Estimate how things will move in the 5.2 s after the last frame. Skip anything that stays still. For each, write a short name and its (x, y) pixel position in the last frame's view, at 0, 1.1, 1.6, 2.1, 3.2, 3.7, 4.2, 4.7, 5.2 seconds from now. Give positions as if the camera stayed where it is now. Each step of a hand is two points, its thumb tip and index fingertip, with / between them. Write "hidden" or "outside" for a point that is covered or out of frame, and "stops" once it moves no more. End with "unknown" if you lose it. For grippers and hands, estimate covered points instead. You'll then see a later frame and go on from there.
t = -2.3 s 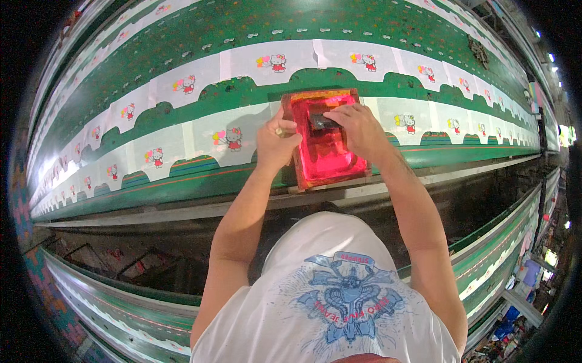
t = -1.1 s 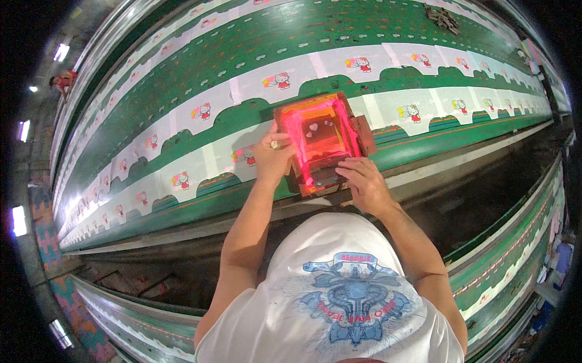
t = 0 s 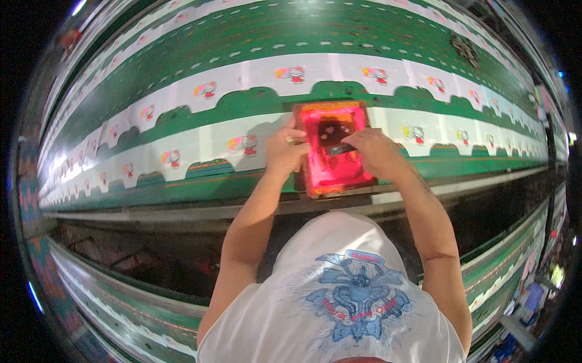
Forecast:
wooden printing screen with pink ink: (335, 148) (342, 144) (401, 144) (403, 145) (405, 147) (407, 144) (449, 143) (457, 144) (450, 145)
small dark squeegee: (341, 149) (349, 176) (413, 175) (421, 175) (418, 156) (422, 174) (462, 170) (469, 169) (470, 164)
small pale yellow rag: (289, 139) (298, 138) (366, 133) (369, 135) (371, 137) (375, 133) (428, 133) (439, 134) (429, 133)
left hand: (309, 146)/(304, 137) (318, 143)/(314, 131) (381, 142)/(380, 129) (382, 143)/(382, 132) (387, 144)/(384, 135) (389, 140)/(387, 130) (437, 139)/(437, 131) (443, 141)/(447, 133) (436, 139)/(439, 132)
right hand: (363, 152)/(349, 141) (364, 187)/(355, 171) (423, 184)/(420, 171) (429, 185)/(426, 172) (426, 164)/(417, 149) (428, 183)/(426, 169) (465, 181)/(465, 168) (471, 180)/(471, 168) (474, 169)/(470, 159)

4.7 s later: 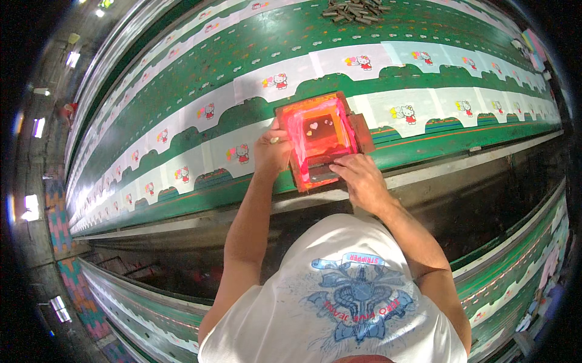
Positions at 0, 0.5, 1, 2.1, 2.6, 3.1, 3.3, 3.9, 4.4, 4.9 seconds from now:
wooden printing screen with pink ink: (319, 140) (323, 141) (325, 142) (314, 135) (323, 141) (323, 140) (315, 130) (322, 172) (330, 174) (327, 175)
small dark squeegee: (326, 171) (328, 163) (316, 114) (324, 170) (324, 170) (324, 170) (320, 171) (291, 239) (291, 246) (292, 248)
small pale yellow rag: (274, 140) (278, 140) (280, 140) (364, 177) (374, 204) (390, 216) (410, 192) hidden hidden hidden
left hand: (292, 143)/(287, 133) (297, 142)/(292, 133) (301, 140)/(294, 133) (375, 183)/(380, 165) (291, 141)/(277, 117) (299, 140)/(288, 118) (284, 134)/(269, 104) (261, 161)/(261, 120) (273, 166)/(278, 128) (269, 169)/(268, 140)
right hand: (349, 183)/(334, 167) (349, 166)/(336, 154) (339, 116)/(323, 106) (377, 160)/(359, 150) (376, 196)/(372, 195) (398, 219)/(386, 209) (413, 194)/(408, 183) (345, 159)/(341, 148) (339, 155)/(333, 146) (347, 156)/(340, 149)

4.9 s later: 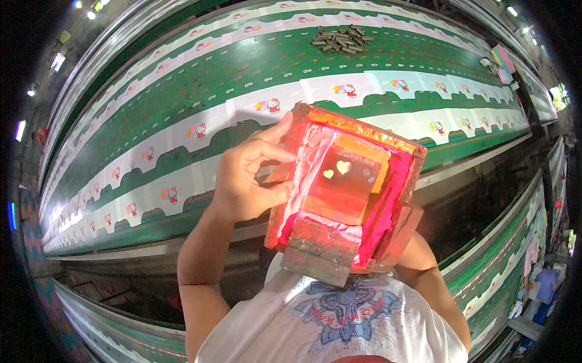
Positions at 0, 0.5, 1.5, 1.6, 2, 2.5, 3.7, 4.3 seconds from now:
wooden printing screen with pink ink: (343, 189) (336, 185) (346, 181) (343, 180) (344, 178) (354, 184) (333, 145) (386, 148)
small dark squeegee: (319, 255) (327, 252) (339, 251) (337, 249) (331, 249) (330, 250) (352, 184) (398, 175)
small pale yellow rag: hidden (439, 146) (463, 135) (466, 133) (484, 125) hidden (424, 160) (449, 163)
left hand: (289, 186)/(291, 158) (285, 181)/(289, 157) (307, 177)/(315, 156) (304, 175)/(311, 155) (292, 177)/(292, 158) (295, 180)/(295, 161) (294, 157)/(286, 142) (366, 146)/(362, 137)
right hand: (346, 175)/(339, 169) (443, 156)/(441, 138) (368, 185)/(367, 177) (360, 177)/(359, 170) (488, 133)/(488, 115) (348, 184)/(343, 174) (431, 162)/(426, 149) (452, 167)/(450, 157)

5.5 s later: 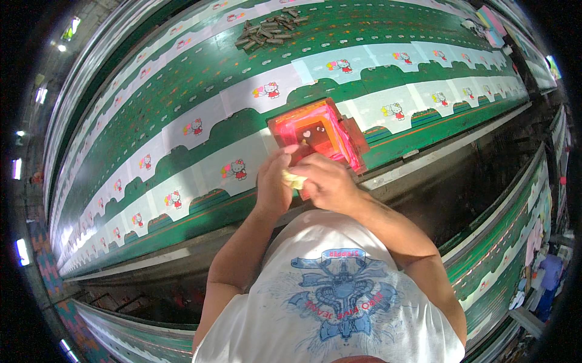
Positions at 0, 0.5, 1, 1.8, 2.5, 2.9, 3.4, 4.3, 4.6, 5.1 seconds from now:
wooden printing screen with pink ink: (314, 142) (314, 142) (319, 146) (316, 148) (324, 139) (385, 118) (403, 116) stops
small dark squeegee: hidden (332, 178) (328, 169) (318, 150) (334, 174) (399, 146) (417, 142) stops
small pale yellow rag: (293, 180) (255, 151) hidden hidden (279, 148) (344, 124) (353, 121) stops
left hand: (286, 157)/(294, 150) (267, 144)/(261, 137) (283, 140)/(272, 132) (288, 145)/(279, 136) (295, 147)/(292, 138) (358, 126)/(352, 119) (368, 125)/(364, 118) stops
right hand: (308, 181)/(295, 171) (352, 191)/(337, 177) (348, 167)/(330, 160) (336, 158)/(317, 147) (354, 179)/(340, 169) (412, 154)/(401, 143) (421, 148)/(417, 140) (421, 157)/(411, 150) (405, 129)/(395, 119) (399, 121)/(388, 111)

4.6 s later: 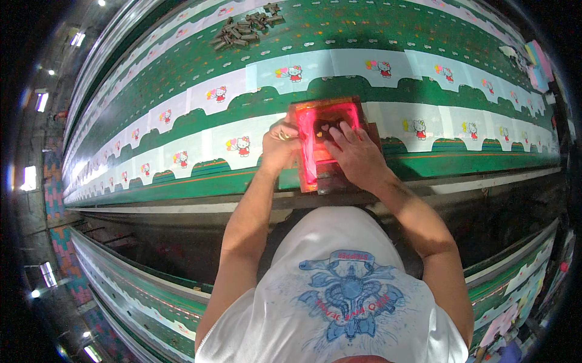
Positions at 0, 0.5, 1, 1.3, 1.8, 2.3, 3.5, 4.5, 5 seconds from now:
wooden printing screen with pink ink: (331, 145) (333, 144) (331, 143) (332, 144) (336, 145) (334, 141) (409, 137) (411, 141) (414, 136)
small dark squeegee: (334, 180) (334, 180) (332, 171) (328, 140) (327, 139) (332, 178) (429, 166) (418, 145) (425, 167)
small pale yellow rag: (283, 135) (285, 136) (281, 136) (288, 136) (297, 136) (295, 135) (367, 127) (371, 129) (375, 127)
left hand: (303, 142)/(296, 135) (304, 142)/(298, 136) (301, 144)/(295, 134) (304, 140)/(300, 133) (310, 140)/(306, 135) (309, 140)/(306, 134) (383, 135)/(378, 127) (387, 136)/(384, 130) (391, 133)/(388, 129)
right hand: (339, 157)/(330, 143) (333, 146)/(323, 132) (344, 178)/(337, 166) (349, 141)/(336, 134) (349, 148)/(332, 133) (353, 190)/(337, 174) (435, 173)/(431, 164) (427, 151)/(415, 139) (433, 176)/(431, 167)

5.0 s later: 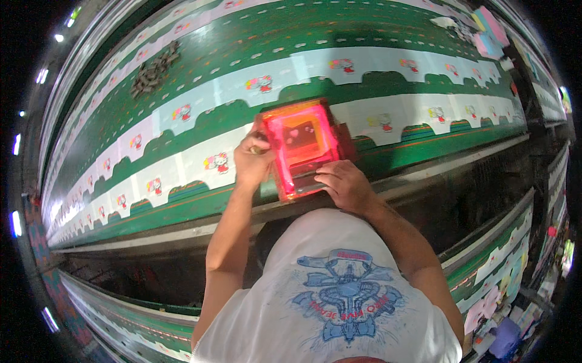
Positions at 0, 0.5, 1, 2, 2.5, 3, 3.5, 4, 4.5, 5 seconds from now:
wooden printing screen with pink ink: (302, 147) (375, 129) (373, 132) (381, 133) (387, 128) (436, 123) stops
small dark squeegee: (309, 181) (381, 162) (384, 164) (382, 151) (391, 160) (441, 153) (442, 153) (446, 152) (444, 153) (431, 122)
small pale yellow rag: (255, 149) (332, 130) (331, 131) (339, 131) (347, 126) (408, 117) stops
left hand: (275, 150)/(268, 148) (350, 133)/(345, 130) (347, 138)/(343, 131) (355, 133)/(351, 131) (365, 129)/(360, 127) (418, 122)/(418, 118) (415, 124)/(412, 117) (415, 124)/(412, 119) (416, 124)/(413, 120) (419, 121)/(417, 117)
right hand: (327, 186)/(319, 178) (400, 166)/(397, 159) (403, 164)/(395, 155) (402, 156)/(387, 144) (410, 165)/(404, 156) (455, 158)/(452, 150) (457, 155)/(452, 147) (439, 119)/(429, 108) (455, 160)/(448, 146) (448, 122)/(438, 115)

